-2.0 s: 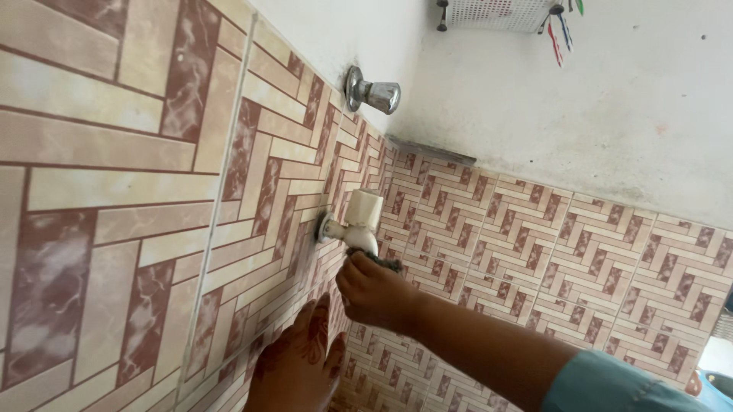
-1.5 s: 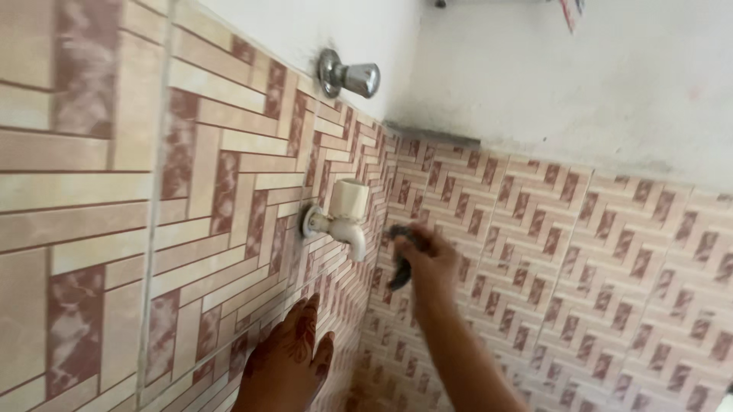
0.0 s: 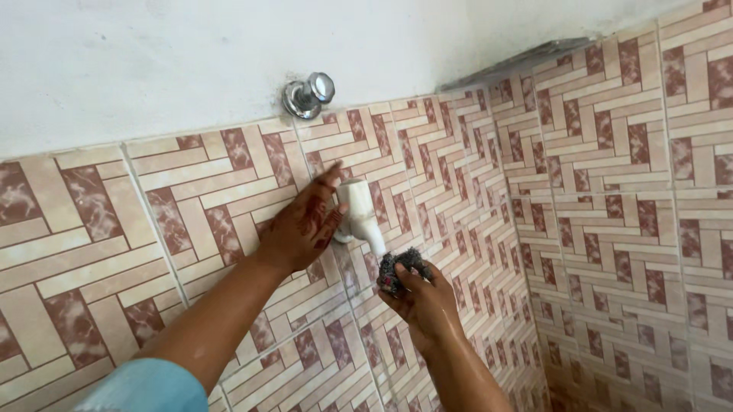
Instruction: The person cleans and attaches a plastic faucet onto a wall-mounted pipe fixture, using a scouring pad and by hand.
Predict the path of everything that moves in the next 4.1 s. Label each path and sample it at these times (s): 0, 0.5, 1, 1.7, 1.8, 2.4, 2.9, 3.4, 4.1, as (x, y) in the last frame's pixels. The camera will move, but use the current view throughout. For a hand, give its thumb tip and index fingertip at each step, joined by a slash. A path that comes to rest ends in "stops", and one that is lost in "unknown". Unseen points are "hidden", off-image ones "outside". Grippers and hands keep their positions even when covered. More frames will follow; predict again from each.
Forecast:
dark steel scouring pad: (401, 270) (385, 270) (375, 249) (377, 250) (372, 253) (381, 261) (377, 269) (381, 319) (407, 363)
left hand: (342, 204)/(331, 163) (349, 207)/(343, 171) (347, 201)/(345, 166) (352, 194)/(347, 173) (353, 205)/(343, 173) (371, 257)/(381, 253) (369, 281)/(374, 271) (368, 320)/(369, 306) (381, 345)/(371, 308)
right hand: (403, 268)/(403, 265) (411, 263)/(390, 261) (396, 248)/(381, 235) (401, 240)/(383, 226) (388, 239)/(380, 224) (385, 256)/(384, 243) (372, 275)/(383, 260) (412, 338)/(424, 306) (395, 368)/(397, 325)

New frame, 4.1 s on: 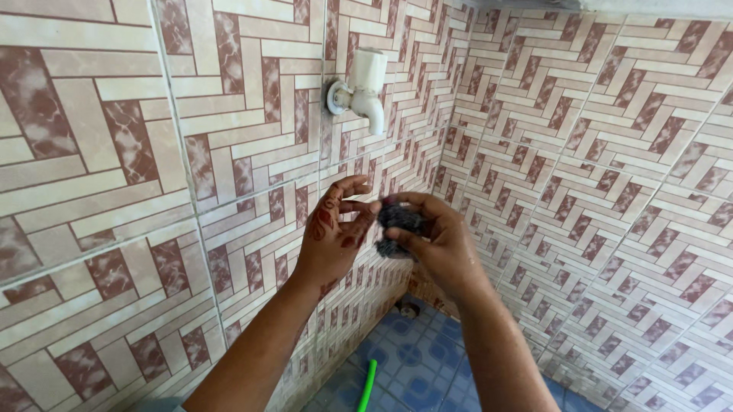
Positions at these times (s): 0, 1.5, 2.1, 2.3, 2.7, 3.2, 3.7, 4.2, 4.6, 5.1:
dark steel scouring pad: (399, 229) (428, 183) (384, 137) (373, 126) hidden hidden hidden hidden hidden hidden
left hand: (378, 213)/(366, 182) (320, 135)/(350, 145) (326, 150)/(357, 157) (329, 150)/(358, 155) (332, 154)/(354, 154) (340, 165)/(339, 129) (342, 177)/(324, 136) (345, 179)/(327, 122) (346, 183)/(332, 132) (339, 187)/(328, 137)
right hand: (391, 231)/(393, 200) (414, 176)/(416, 163) (355, 139)/(352, 116) (373, 137)/(364, 124) (349, 107)/(337, 103) (345, 116)/(341, 116) (354, 135)/(350, 134) (368, 116)/(356, 112) (361, 120)/(352, 120) (359, 121)/(355, 121)

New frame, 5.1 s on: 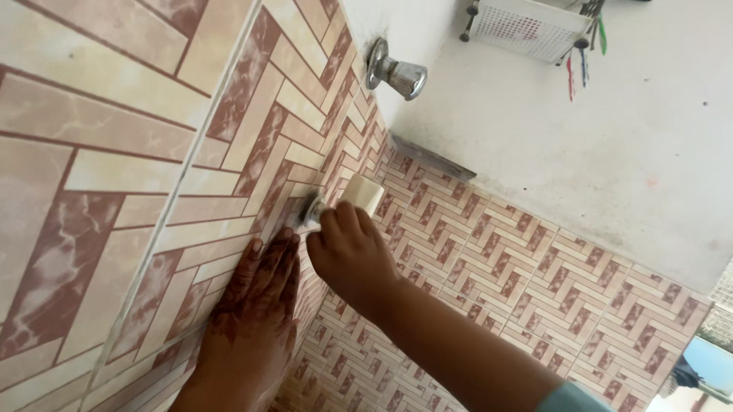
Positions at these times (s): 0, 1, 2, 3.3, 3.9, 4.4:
dark steel scouring pad: hidden hidden hidden (378, 242) (390, 262) (378, 259)
left hand: (296, 315)/(295, 250) (291, 318)/(286, 251) (297, 321)/(290, 254) (336, 279)/(350, 207) (384, 204)/(379, 186) (394, 225)/(368, 175)
right hand: (329, 235)/(327, 236) (328, 241)/(335, 251) (342, 239)/(342, 241) (368, 232)/(368, 228) (377, 252)/(381, 244) (379, 245)/(373, 242)

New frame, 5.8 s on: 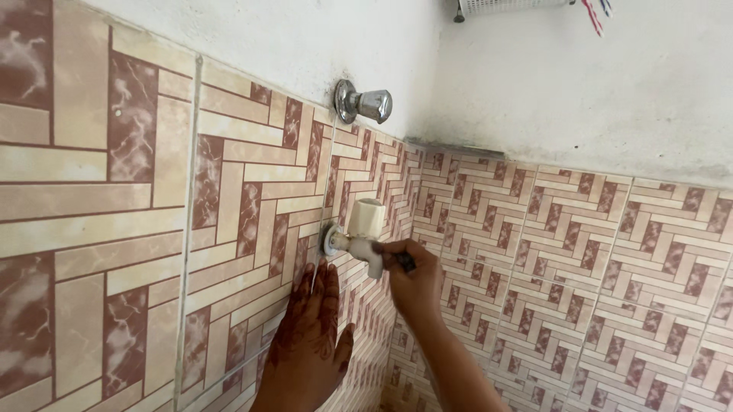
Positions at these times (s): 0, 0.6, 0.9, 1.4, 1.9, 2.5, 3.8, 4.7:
dark steel scouring pad: (397, 259) (372, 188) (371, 197) (370, 211) (361, 207) (350, 202) hidden hidden
left hand: (348, 326)/(328, 264) (347, 331)/(327, 267) (349, 330)/(330, 266) (352, 338)/(337, 269) (343, 339)/(326, 266) (340, 341)/(322, 268) (337, 347)/(316, 272) (346, 350)/(330, 277)
right hand: (385, 254)/(380, 247) (378, 193)/(369, 190) (345, 210)/(357, 201) (349, 223)/(353, 207) (349, 238)/(362, 252) (342, 214)/(327, 201) (340, 258)/(327, 248) (344, 265)/(337, 266)

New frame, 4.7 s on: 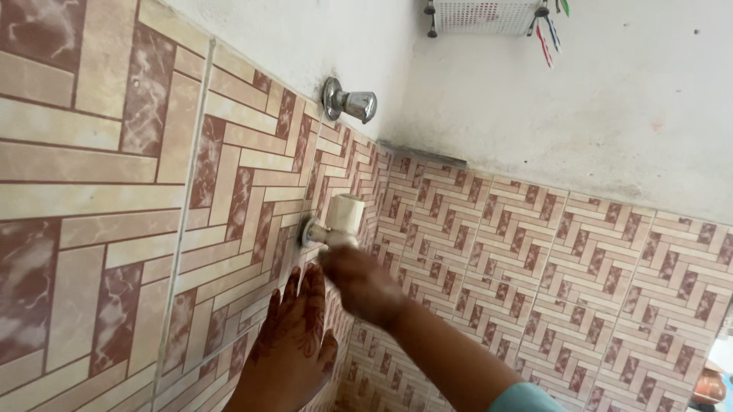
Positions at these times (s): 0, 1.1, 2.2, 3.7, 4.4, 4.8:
dark steel scouring pad: hidden (340, 272) (339, 247) (471, 259) (415, 245) (394, 235)
left hand: (332, 341)/(319, 272) (328, 338)/(311, 269) (331, 343)/(315, 273) (371, 333)/(361, 256) (376, 222)/(338, 176) (359, 223)/(348, 187)
right hand: (332, 261)/(325, 262) (343, 264)/(324, 257) (350, 261)/(343, 253) (473, 263)/(464, 246) (420, 248)/(414, 235) (396, 238)/(394, 224)

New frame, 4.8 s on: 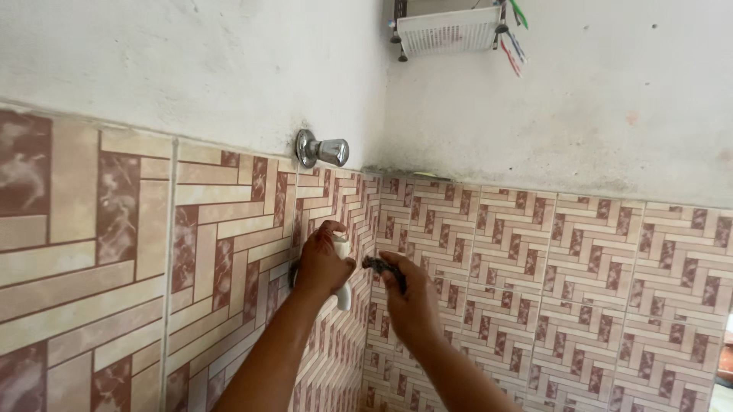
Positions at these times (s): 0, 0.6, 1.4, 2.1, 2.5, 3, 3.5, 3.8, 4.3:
dark steel scouring pad: (385, 270) (359, 271) (340, 272) (342, 230) (355, 250) (353, 255) (345, 250) (340, 248) (353, 274)
left hand: (351, 259)/(337, 224) (335, 217)/(344, 246) (298, 214)/(346, 237) (315, 219)/(315, 203) (330, 222)/(313, 202) (314, 226)/(309, 198) (272, 217)/(299, 210) (326, 219)/(314, 192) (360, 202)/(355, 224)
right hand: (387, 274)/(384, 259) (355, 269)/(355, 259) (345, 274)/(341, 269) (332, 233)/(326, 228) (341, 235)/(336, 236) (354, 239)/(353, 228) (296, 249)/(302, 241) (317, 247)/(314, 243) (323, 285)/(331, 288)

